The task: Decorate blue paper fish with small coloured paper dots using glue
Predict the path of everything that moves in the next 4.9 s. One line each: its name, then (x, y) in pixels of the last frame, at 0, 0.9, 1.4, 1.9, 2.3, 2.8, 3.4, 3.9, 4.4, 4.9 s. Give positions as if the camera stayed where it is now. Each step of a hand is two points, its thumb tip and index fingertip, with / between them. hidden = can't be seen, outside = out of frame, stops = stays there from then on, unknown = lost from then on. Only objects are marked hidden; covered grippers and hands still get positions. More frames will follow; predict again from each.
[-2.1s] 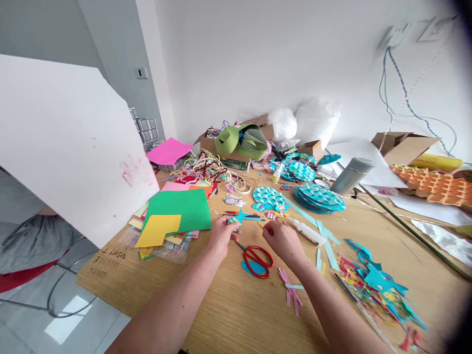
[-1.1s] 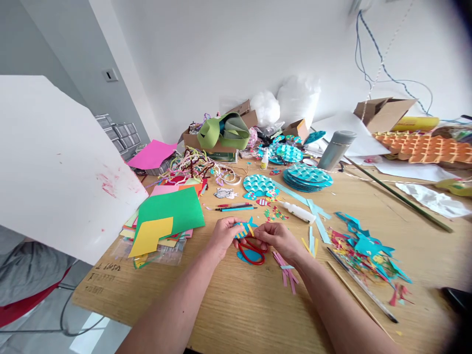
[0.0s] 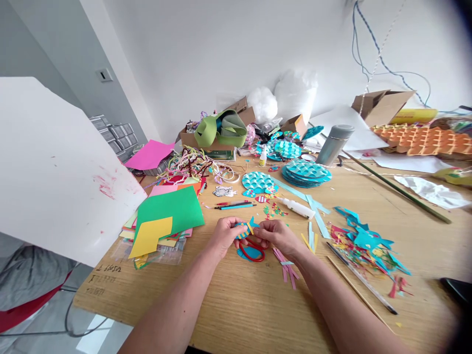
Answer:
blue paper fish with yellow stripes: (247, 228) (248, 229) (248, 229) (248, 229) (248, 231) (248, 232) (248, 228) (249, 229) (247, 228) (239, 218)
left hand: (250, 228)/(249, 227) (251, 227)/(249, 228) (250, 227)/(248, 228) (248, 226)/(247, 227) (250, 228)/(249, 229) (252, 227)/(249, 230) (249, 224)/(248, 230) (251, 224)/(249, 230) (249, 223)/(247, 229) (240, 216)/(239, 222)

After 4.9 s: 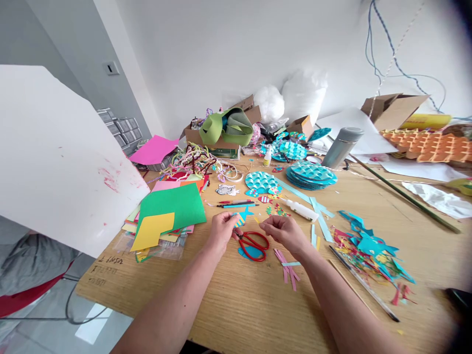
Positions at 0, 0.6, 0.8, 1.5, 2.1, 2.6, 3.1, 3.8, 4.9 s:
white glue bottle: (302, 210) (302, 210) (295, 205) (259, 219) (258, 223) (258, 226) (259, 220) stops
right hand: (258, 225)/(265, 233) (292, 209)/(289, 206) (296, 211)/(296, 203) (261, 221)/(260, 215) (260, 225)/(257, 220) (260, 228)/(257, 223) (258, 223)/(260, 212) stops

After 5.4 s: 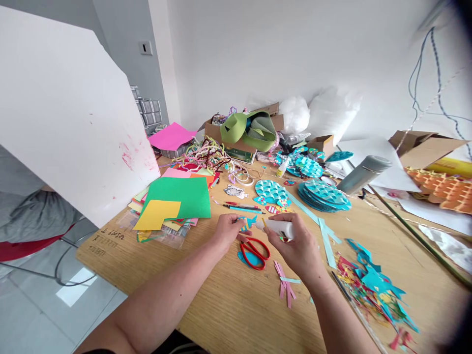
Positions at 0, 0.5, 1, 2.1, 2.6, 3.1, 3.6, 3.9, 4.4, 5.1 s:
blue paper fish with yellow stripes: (248, 223) (240, 213) (249, 212) (246, 213) (249, 211) (258, 226) (258, 229) (257, 231) (257, 233) (257, 235)
small yellow paper strip: hidden hidden hidden hidden (268, 225) (262, 226) (260, 228) (258, 229) stops
white glue bottle: (280, 228) (290, 230) (276, 234) (319, 233) stops
left hand: (248, 220)/(251, 221) (241, 214)/(244, 206) (262, 231)/(255, 201) (259, 228)/(253, 205) (253, 218)/(247, 200) (260, 227)/(260, 228) (260, 234)/(258, 224) (259, 233)/(257, 226) (261, 235)/(260, 230) (265, 232)/(259, 231)
right hand: (267, 228)/(274, 221) (277, 227)/(285, 221) (263, 234)/(269, 227) (260, 233)/(260, 240) (274, 230)/(269, 235) (268, 231)/(263, 235) stops

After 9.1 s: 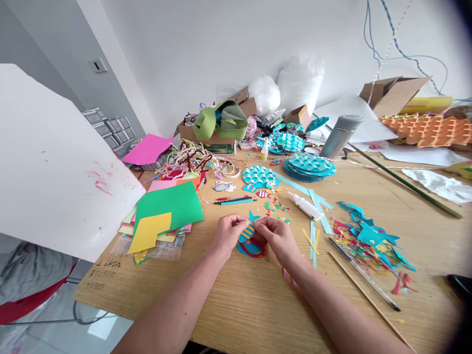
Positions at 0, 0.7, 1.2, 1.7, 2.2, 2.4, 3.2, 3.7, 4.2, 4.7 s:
blue paper fish with yellow stripes: (248, 230) (248, 231) (248, 232) (249, 229) (252, 223) (252, 222) (255, 218) (249, 216) (255, 220) (246, 209)
small yellow paper strip: (251, 226) (252, 226) (251, 227) (251, 225) (254, 218) (255, 217) (259, 215) (255, 216) (261, 220) (249, 206)
left hand: (250, 222)/(250, 225) (251, 223)/(250, 225) (252, 222)/(250, 224) (251, 220)/(249, 224) (252, 223)/(251, 225) (253, 223)/(251, 226) (255, 226)/(252, 226) (246, 218)/(242, 222) (249, 217)/(246, 225) (241, 213)/(239, 218)
right hand: (252, 222)/(257, 231) (255, 219)/(259, 232) (251, 223)/(255, 230) (253, 222)/(256, 230) (257, 217)/(258, 227) (255, 220)/(259, 227) (258, 219)/(262, 226) (271, 210)/(268, 216) (265, 213)/(265, 222) (281, 209)/(274, 217)

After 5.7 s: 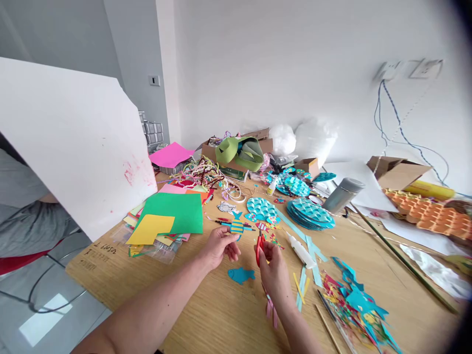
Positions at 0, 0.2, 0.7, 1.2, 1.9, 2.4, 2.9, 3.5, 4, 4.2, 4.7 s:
blue paper fish with yellow stripes: (235, 227) (236, 228) (243, 236) (248, 240) (240, 241) (233, 230) stops
red-handled scissors: (260, 246) (272, 248) (264, 252) (264, 252) (257, 252) (248, 258) stops
left hand: (242, 235)/(240, 237) (243, 236)/(241, 236) (248, 244)/(246, 247) (252, 249)/(249, 251) (247, 246)/(242, 245) (241, 234)/(237, 234) stops
right hand: (257, 246)/(259, 249) (260, 245)/(264, 248) (250, 250)/(256, 249) (251, 250)/(258, 252) (250, 249)/(253, 251) (245, 257)/(251, 261) stops

